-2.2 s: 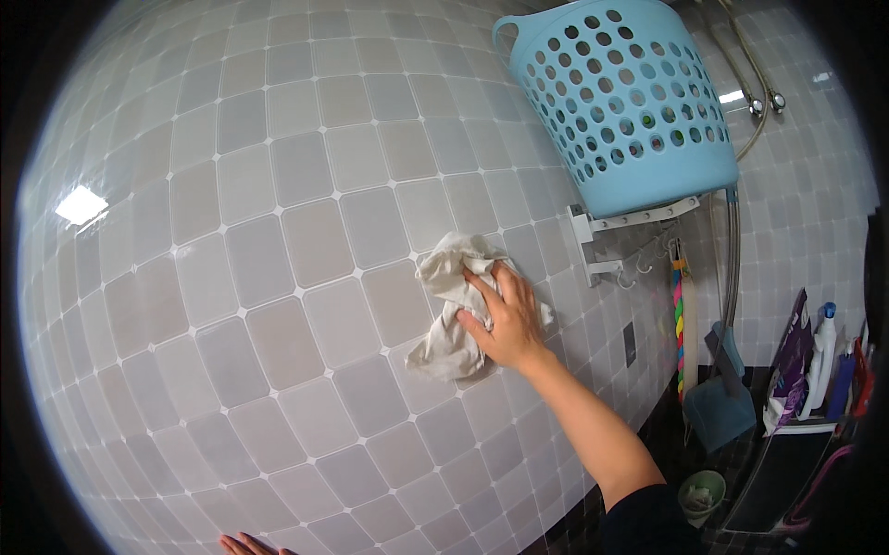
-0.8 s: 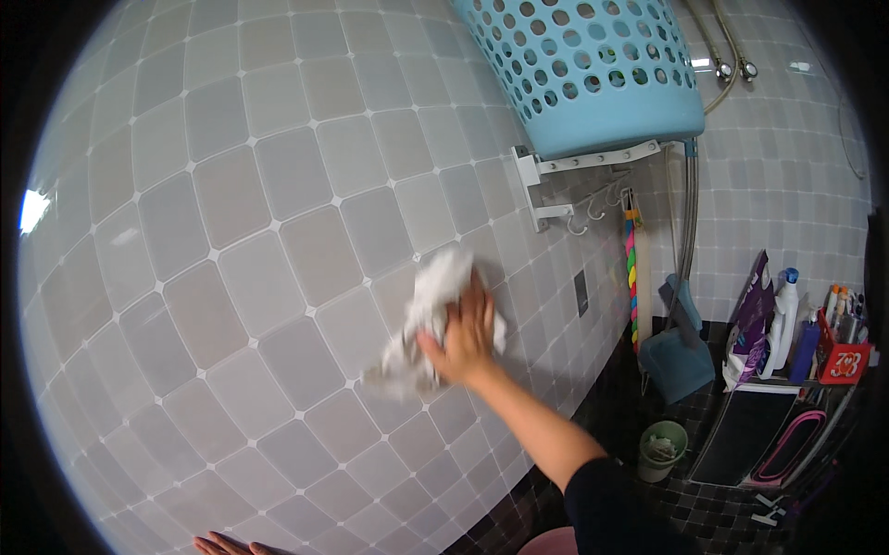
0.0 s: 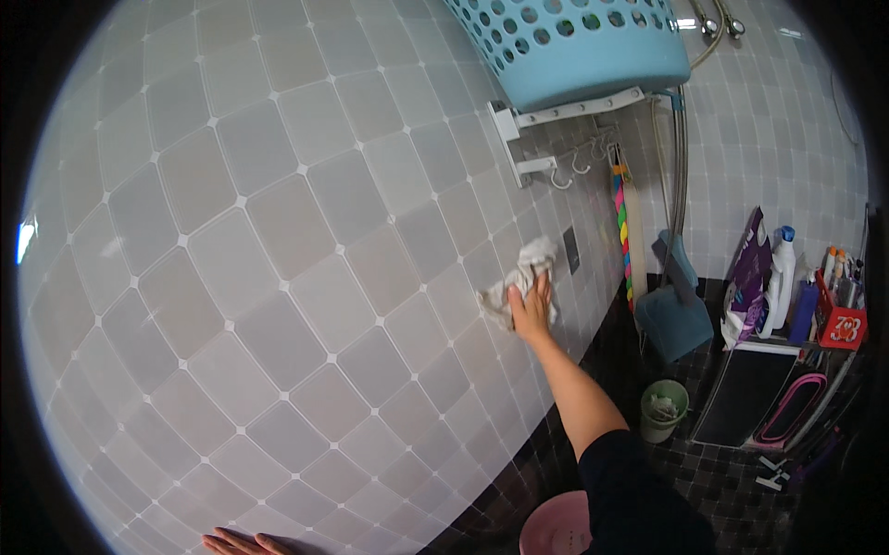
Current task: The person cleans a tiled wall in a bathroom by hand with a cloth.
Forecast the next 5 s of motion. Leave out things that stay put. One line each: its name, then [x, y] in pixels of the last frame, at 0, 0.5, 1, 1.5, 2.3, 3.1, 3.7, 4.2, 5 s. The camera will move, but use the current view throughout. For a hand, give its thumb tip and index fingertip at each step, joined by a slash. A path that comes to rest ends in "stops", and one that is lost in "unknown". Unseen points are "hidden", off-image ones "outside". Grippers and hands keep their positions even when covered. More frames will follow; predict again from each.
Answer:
white cleaning cloth: [520, 283] [440, 494] [514, 335] [339, 501] [299, 426] [430, 458] outside [334, 553] [436, 480]
right hand: [507, 290]/[528, 265] [430, 505]/[433, 474] [495, 345]/[517, 318] [339, 523]/[331, 495] [285, 442]/[292, 392] [418, 472]/[421, 440] outside outside [404, 495]/[431, 467]

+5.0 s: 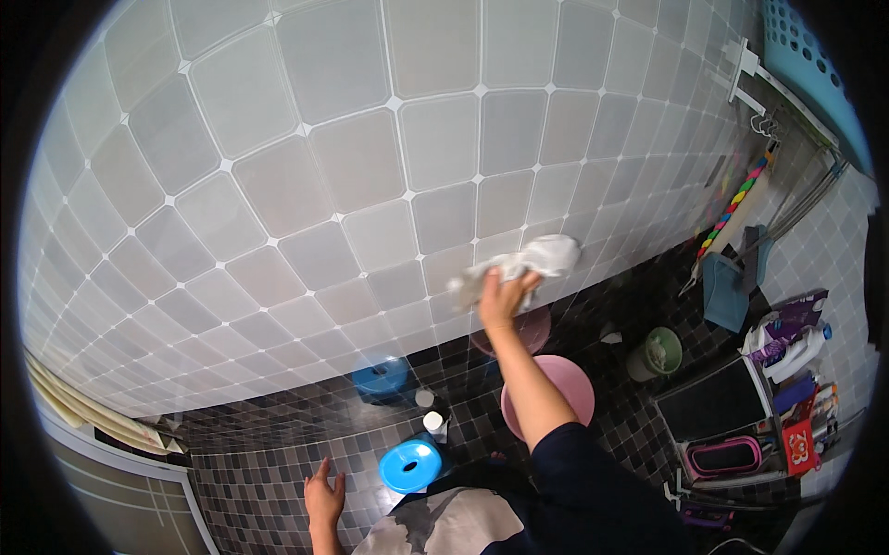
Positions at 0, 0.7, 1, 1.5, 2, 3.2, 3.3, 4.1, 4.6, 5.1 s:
white cleaning cloth: [520, 269] [521, 279] [551, 272] [528, 264] [528, 267] [360, 316] [317, 275] [319, 380] [387, 216] [354, 347]
left hand: [341, 478]/[323, 461] [339, 475]/[322, 459] [345, 479]/[329, 463] [349, 475]/[333, 459] [347, 473]/[332, 458] [340, 490]/[323, 479] [342, 496]/[325, 485] [333, 536]/[315, 530] [335, 500]/[317, 488] [342, 513]/[325, 501]
right hand: [484, 269]/[518, 255] [510, 285]/[533, 262] [541, 265]/[574, 260] [514, 262]/[557, 252] [510, 264]/[553, 257] [365, 336]/[359, 324] [321, 306]/[316, 285] [329, 386]/[321, 383] [371, 237]/[377, 185] [367, 356]/[358, 356]

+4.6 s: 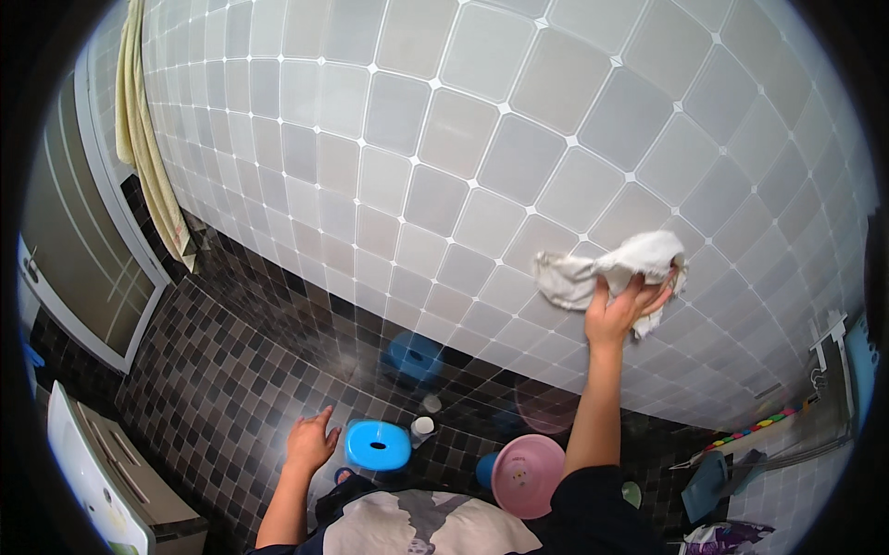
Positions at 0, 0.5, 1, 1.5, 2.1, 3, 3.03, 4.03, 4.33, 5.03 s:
white cleaning cloth: [618, 276] [472, 332] [601, 347] [542, 360] [568, 346] [484, 359] [484, 355] [561, 31] [609, 151] [761, 160]
left hand: [337, 433]/[326, 411] [327, 447]/[317, 425] [363, 432]/[356, 410] [343, 444]/[336, 421] [358, 440]/[353, 416] [489, 431]/[516, 390] [487, 425]/[516, 384] [580, 60]/outside [613, 204]/[643, 144] [742, 197]/[787, 169]
right hand: [593, 278]/[629, 253] [476, 346]/[469, 341] [579, 356]/[599, 335] [525, 371]/[537, 359] [545, 356]/[558, 344] [484, 391]/[490, 362] [483, 393]/[489, 360] [536, 413]/[542, 392] [536, 417]/[541, 397] [569, 439]/[572, 426]

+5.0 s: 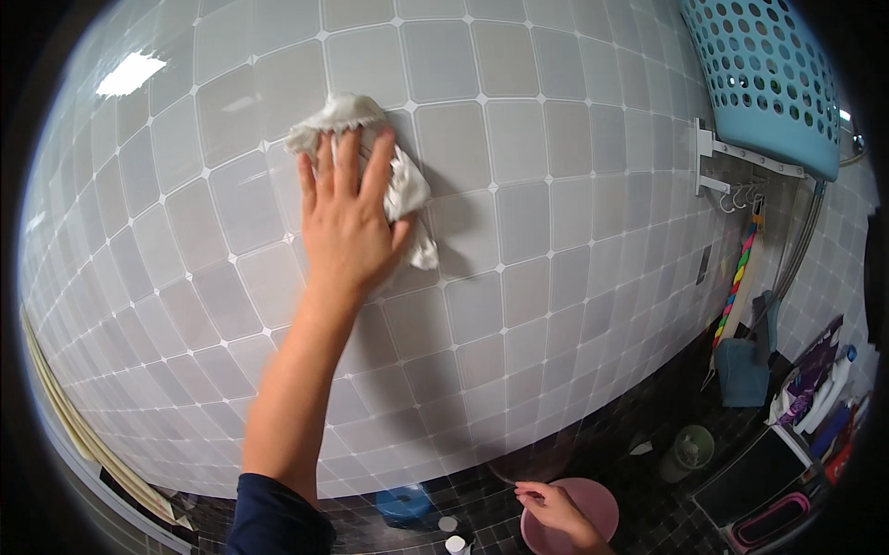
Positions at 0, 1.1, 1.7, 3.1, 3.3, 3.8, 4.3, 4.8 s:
white cleaning cloth: [364, 169] [442, 363] [457, 359] [568, 391] [501, 422] [462, 382] [604, 351] [572, 324]
left hand: [396, 214]/[393, 137] [459, 391]/[463, 352] [472, 389]/[474, 346] [570, 406]/[582, 380] [509, 434]/[518, 410] [496, 396]/[474, 361] [599, 374]/[615, 347] [579, 354]/[594, 315]
right hand: [523, 497]/[519, 483] [576, 489]/[572, 478] [588, 540]/[587, 529] [664, 442]/[658, 434] [648, 446]/[641, 437] [619, 458]/[612, 450] [647, 459]/[643, 449] [642, 458]/[635, 448]

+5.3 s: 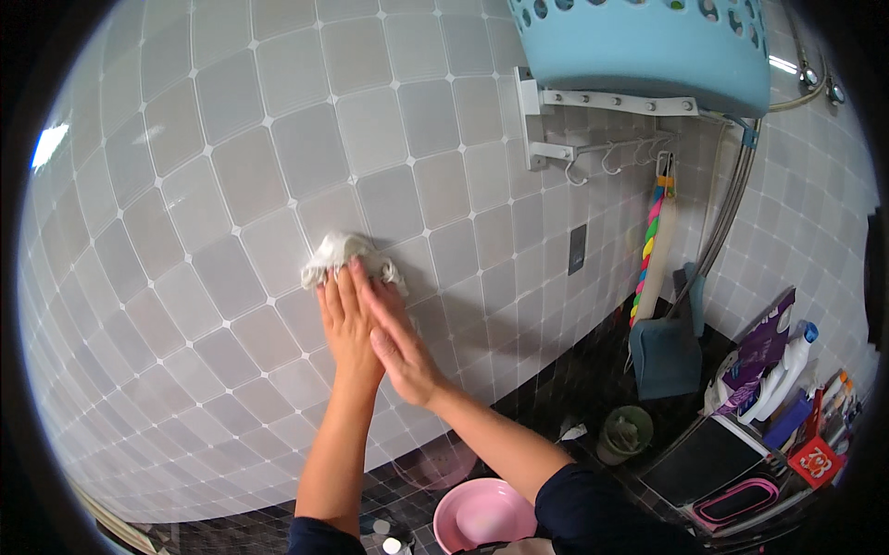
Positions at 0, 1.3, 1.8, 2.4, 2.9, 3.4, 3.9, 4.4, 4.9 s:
white cleaning cloth: [347, 266] [487, 96] [478, 314] [506, 219] [418, 352] [523, 267] [431, 404] [562, 322] [443, 419]
left hand: [378, 300]/[357, 262] [277, 361]/[259, 327] unknown
right hand: [371, 342]/[369, 290] [455, 117]/[466, 86] [452, 337]/[457, 320] [484, 247]/[484, 221] [400, 376]/[397, 358] [502, 287]/[508, 262] [419, 418]/[421, 410] [548, 331]/[556, 318] [433, 428]/[449, 410]

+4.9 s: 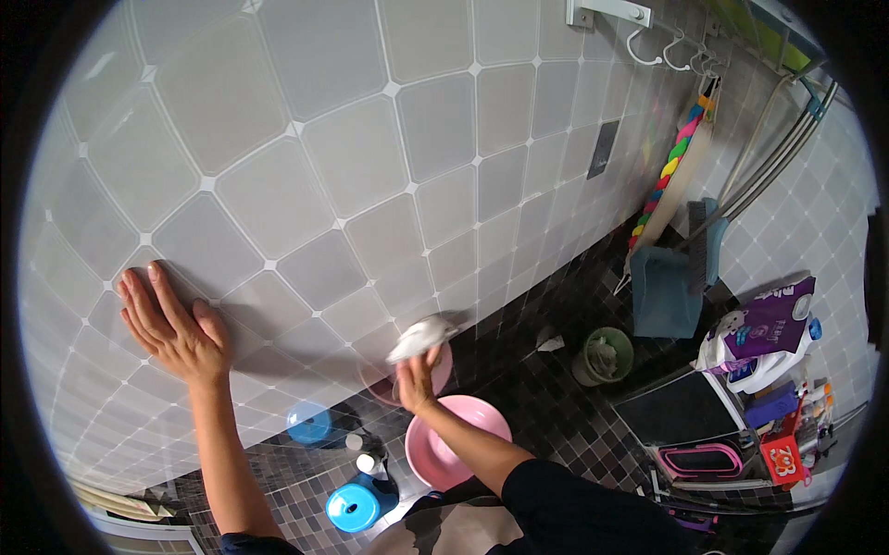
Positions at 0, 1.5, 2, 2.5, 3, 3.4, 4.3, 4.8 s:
white cleaning cloth: [422, 340] [450, 285] [440, 301] [443, 241] [432, 336] [388, 262] [395, 270] [386, 309]
left hand: [192, 299]/[151, 257] [304, 409]/[271, 376] [307, 409]/[273, 376] [308, 411]/[274, 378] [306, 409]/[271, 376] [309, 409]/[272, 377] [313, 411]/[276, 377] [318, 409]/[276, 377]
right hand: [409, 352]/[429, 328] [432, 318]/[438, 304] [430, 334]/[433, 322] [414, 284]/[427, 266] [417, 360]/[423, 343] [374, 306]/[374, 287] [385, 308]/[386, 285] [388, 330]/[379, 323]

